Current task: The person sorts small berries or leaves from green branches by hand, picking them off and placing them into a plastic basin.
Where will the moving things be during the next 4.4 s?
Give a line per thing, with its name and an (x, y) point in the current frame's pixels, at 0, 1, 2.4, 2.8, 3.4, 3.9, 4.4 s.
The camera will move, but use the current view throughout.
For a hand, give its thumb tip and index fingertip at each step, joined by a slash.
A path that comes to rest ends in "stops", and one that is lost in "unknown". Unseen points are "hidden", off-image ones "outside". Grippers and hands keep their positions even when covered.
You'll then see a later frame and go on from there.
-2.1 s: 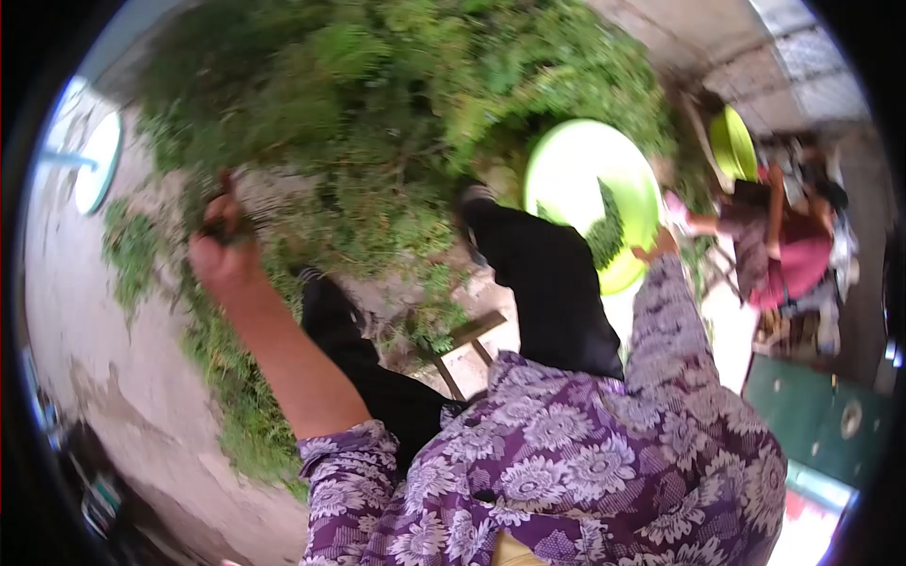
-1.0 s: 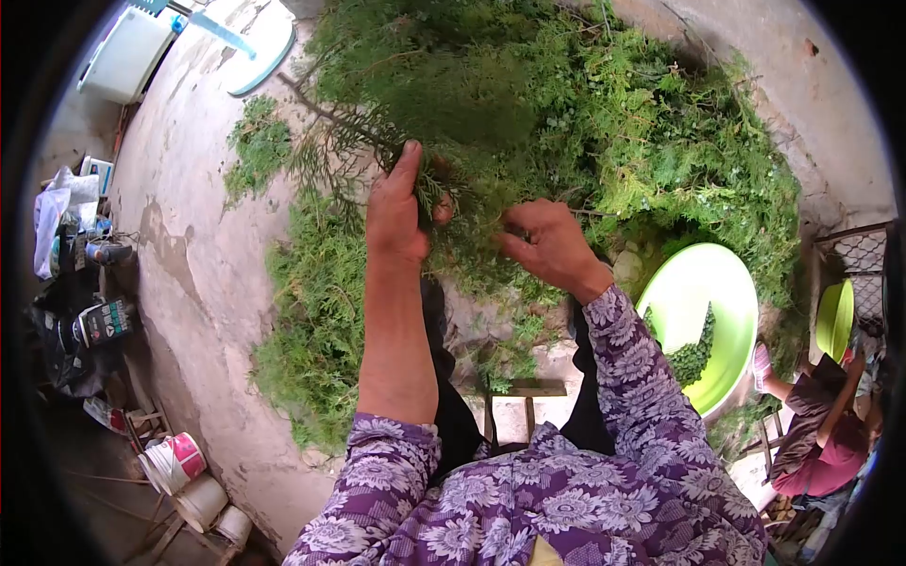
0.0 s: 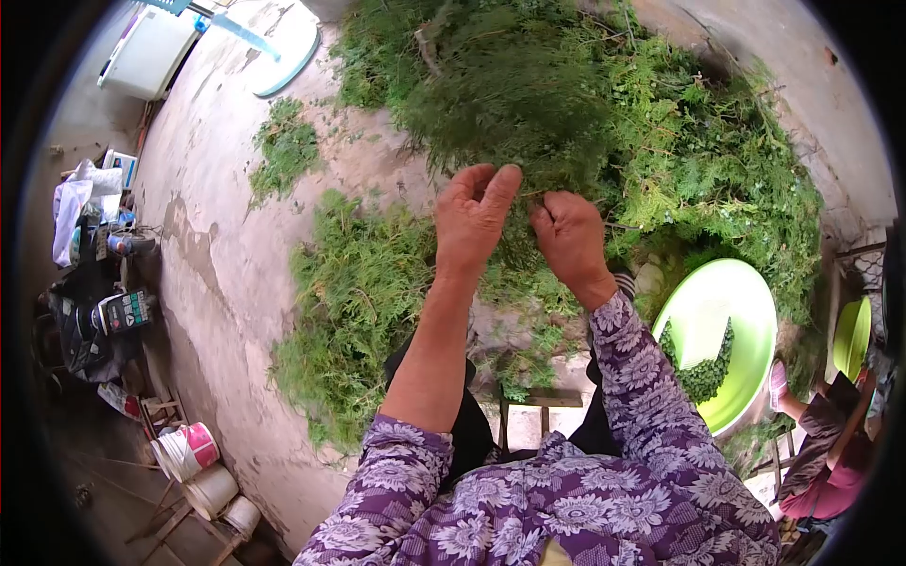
green cypress branch: (503, 134) (515, 148) (494, 188) (498, 189) (502, 189) (516, 187) (511, 192)
left hand: (510, 173)/(497, 173) (522, 205)/(520, 208) (479, 178)/(486, 179) (490, 177)/(490, 180) (487, 183)/(485, 182) (503, 185)/(503, 180) (484, 182)/(487, 179)
right hand: (536, 208)/(547, 215) (529, 203)/(537, 189) (545, 210)/(546, 205) (532, 222)/(542, 222) (593, 211)/(577, 216) (563, 176)/(548, 173) (584, 221)/(569, 227)

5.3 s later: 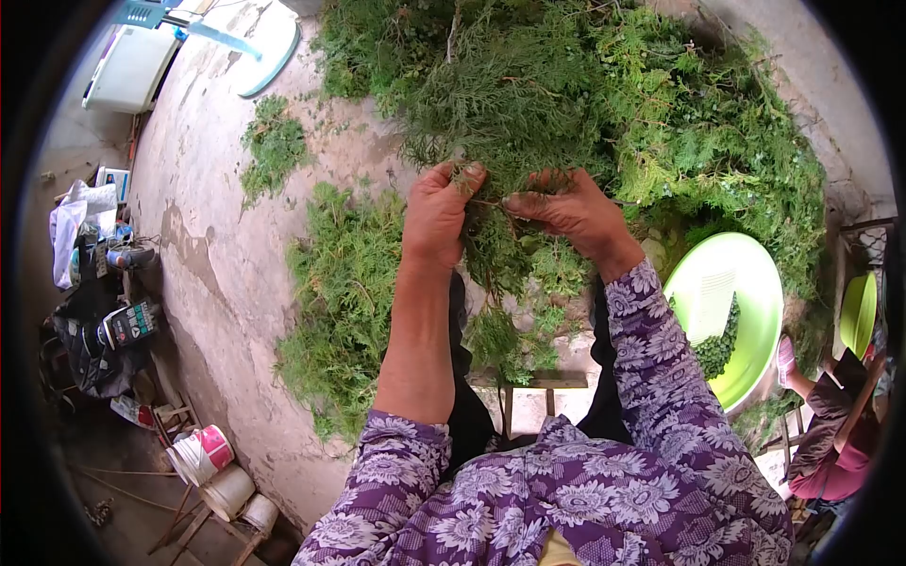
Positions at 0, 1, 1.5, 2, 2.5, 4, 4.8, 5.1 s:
green cypress branch: (493, 170) (470, 139) (423, 161) (459, 174) (469, 190) (470, 177) (443, 180) (444, 182)
handful of small green berries: hidden hidden (554, 211) hidden hidden hidden (544, 177) (539, 191)
left hand: (478, 165)/(479, 161) (476, 174)/(470, 184) (401, 157)/(403, 155) (437, 158)/(440, 157) (459, 161)/(465, 157) (453, 163)/(458, 163) (429, 165)/(440, 169) (432, 166)/(442, 170)
right hand: (510, 201)/(514, 202) (513, 239)/(535, 241) (568, 209)/(546, 212) (536, 199)/(524, 177) (518, 212)/(513, 195) (520, 181)/(518, 177) (551, 146)/(545, 153) (537, 156)/(525, 166)

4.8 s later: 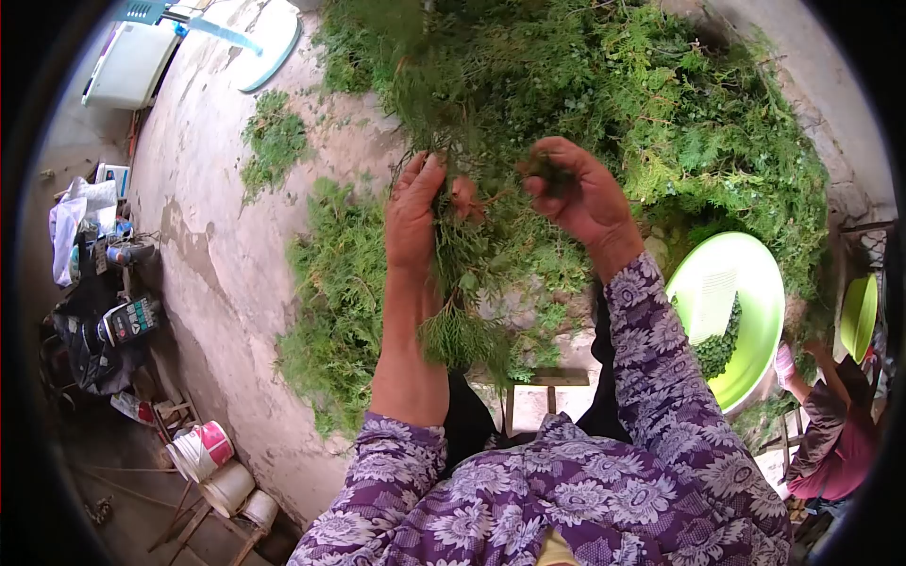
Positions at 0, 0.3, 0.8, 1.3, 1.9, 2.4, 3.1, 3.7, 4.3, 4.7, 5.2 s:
green cypress branch: (446, 177) (447, 179) (464, 181) (416, 196) (435, 207) (416, 214) (457, 204) (437, 261) (434, 533) (498, 547) outside
handful of small green berries: (549, 174) (545, 189) (527, 210) (526, 224) (553, 226) (579, 228) hidden hidden hidden hidden hidden
left hand: (432, 161)/(443, 166) (435, 163)/(445, 167) (444, 158)/(451, 161) (398, 161)/(415, 177) (413, 159)/(427, 174) (393, 161)/(412, 176) (436, 156)/(441, 165) (392, 240)/(422, 226) (349, 520)/(402, 541) (432, 543)/(465, 548) (424, 555)/(458, 555)
right hand: (557, 143)/(550, 150) (542, 153)/(531, 163) (507, 183)/(508, 183) (502, 200)/(489, 189) (510, 211)/(510, 203) (567, 212)/(564, 202) (499, 204)/(503, 219) (765, 295)/(762, 282) (783, 370)/(780, 367) outside outside

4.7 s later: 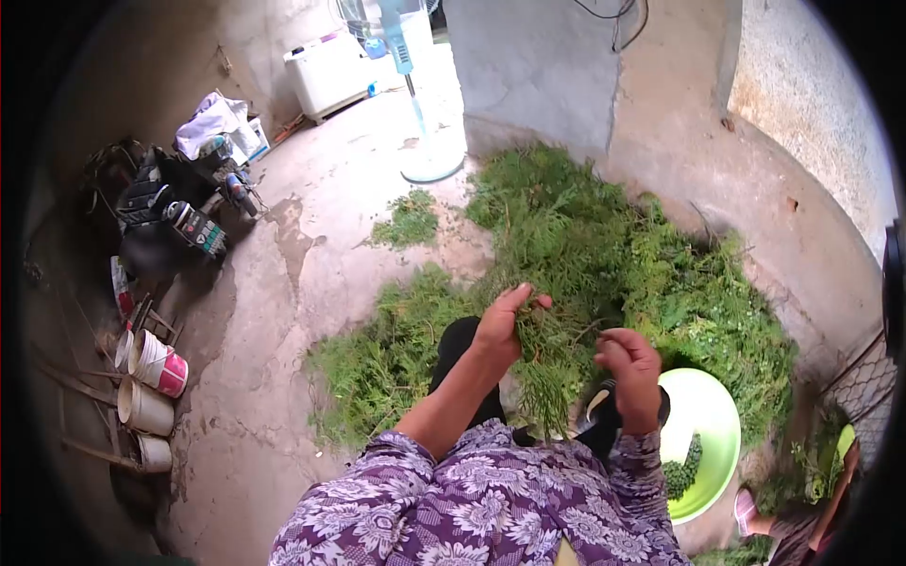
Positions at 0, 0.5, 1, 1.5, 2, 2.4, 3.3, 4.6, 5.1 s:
green cypress branch: (545, 325) (534, 324) (552, 333) (547, 307) (553, 320) (566, 322) (507, 281) (513, 284) (552, 301)
left hand: (527, 285)/(539, 296) (524, 282)/(537, 291) (540, 314)/(563, 292) (541, 282)/(547, 281) (550, 293)/(552, 291) (570, 304)/(566, 295) (491, 274)/(497, 272) (498, 271)/(505, 272) (535, 289)/(543, 289)
right hand: (615, 342)/(613, 333) (556, 357)/(557, 336) (581, 347)/(580, 342) (595, 341)/(597, 330) (594, 372)/(592, 347) (611, 364)/(606, 352) (617, 353)/(609, 356) (587, 358)/(568, 344) (571, 325)/(569, 318)

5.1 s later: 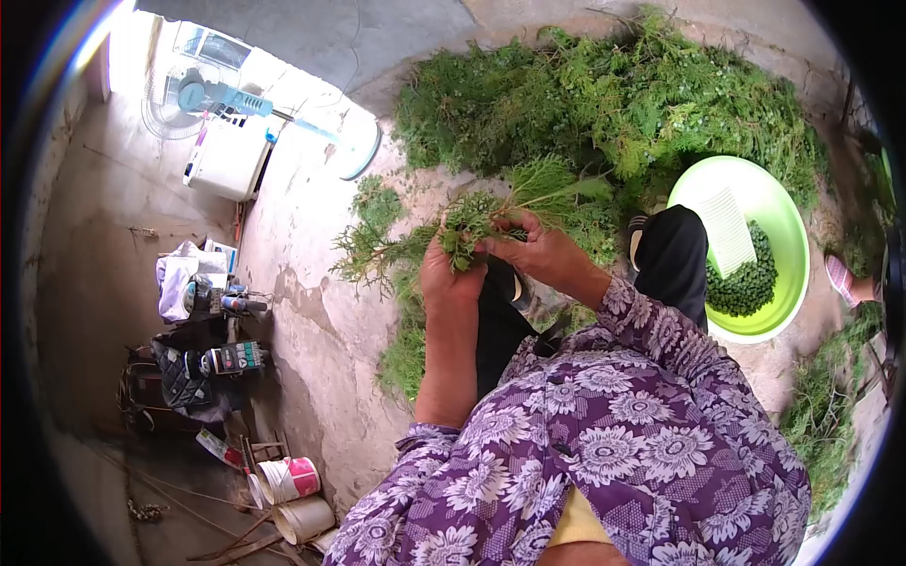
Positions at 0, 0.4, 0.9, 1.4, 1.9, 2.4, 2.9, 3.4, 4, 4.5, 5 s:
green cypress branch: (464, 226) (446, 221) (468, 232) (481, 235) (484, 234) (444, 224) (442, 230) (427, 218) (427, 233) (400, 222) (423, 229)
handful of small green berries: (515, 233) (542, 321) hidden hidden hidden (548, 232) (547, 244) (546, 257) hidden hidden (521, 259)
left hand: (447, 224)/(454, 219) (431, 210)/(438, 211) (446, 217)/(457, 213) (467, 220)/(477, 215) (476, 224)/(482, 215) (432, 208)/(438, 211) (471, 215)/(469, 214) (462, 202)/(448, 209) (451, 207)/(442, 220) (428, 201)/(422, 210) (440, 206)/(430, 214)
right hand: (487, 242)/(491, 231) (520, 320)/(517, 335) (511, 219)/(504, 205) (528, 233)/(513, 209) (518, 233)/(529, 214) (540, 203)/(532, 220) (512, 222)/(522, 243) (520, 251)/(524, 252) (523, 208)/(517, 219) (524, 253)/(527, 263) (510, 230)/(498, 242)

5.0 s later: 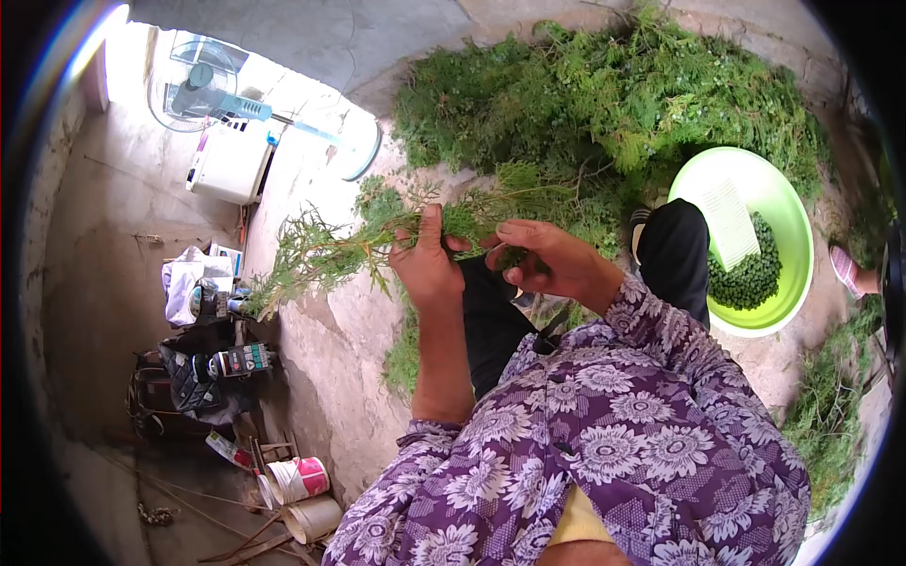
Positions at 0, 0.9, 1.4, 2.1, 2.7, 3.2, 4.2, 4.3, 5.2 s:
green cypress branch: (418, 231) (410, 229) (423, 230) (382, 276) (352, 281) (334, 284) hidden hidden hidden
handful of small green berries: (515, 258) (520, 266) (517, 254) (524, 298) (520, 284) (522, 258) (529, 240) (538, 235) (543, 234)
left hand: (433, 207)/(424, 215) (430, 209)/(424, 216) (467, 213)/(462, 218) (362, 256)/(378, 274) (341, 259)/(355, 273) (326, 293)/(331, 292) (477, 237)/(479, 224) (522, 251)/(516, 233) (538, 258)/(534, 253)
right hand: (503, 229)/(492, 241) (506, 243)/(496, 250) (502, 217)/(491, 229) (507, 280)/(501, 291) (512, 261)/(500, 279) (518, 230)/(503, 246) (536, 215)/(517, 222) (543, 212)/(524, 218) (551, 209)/(532, 214)

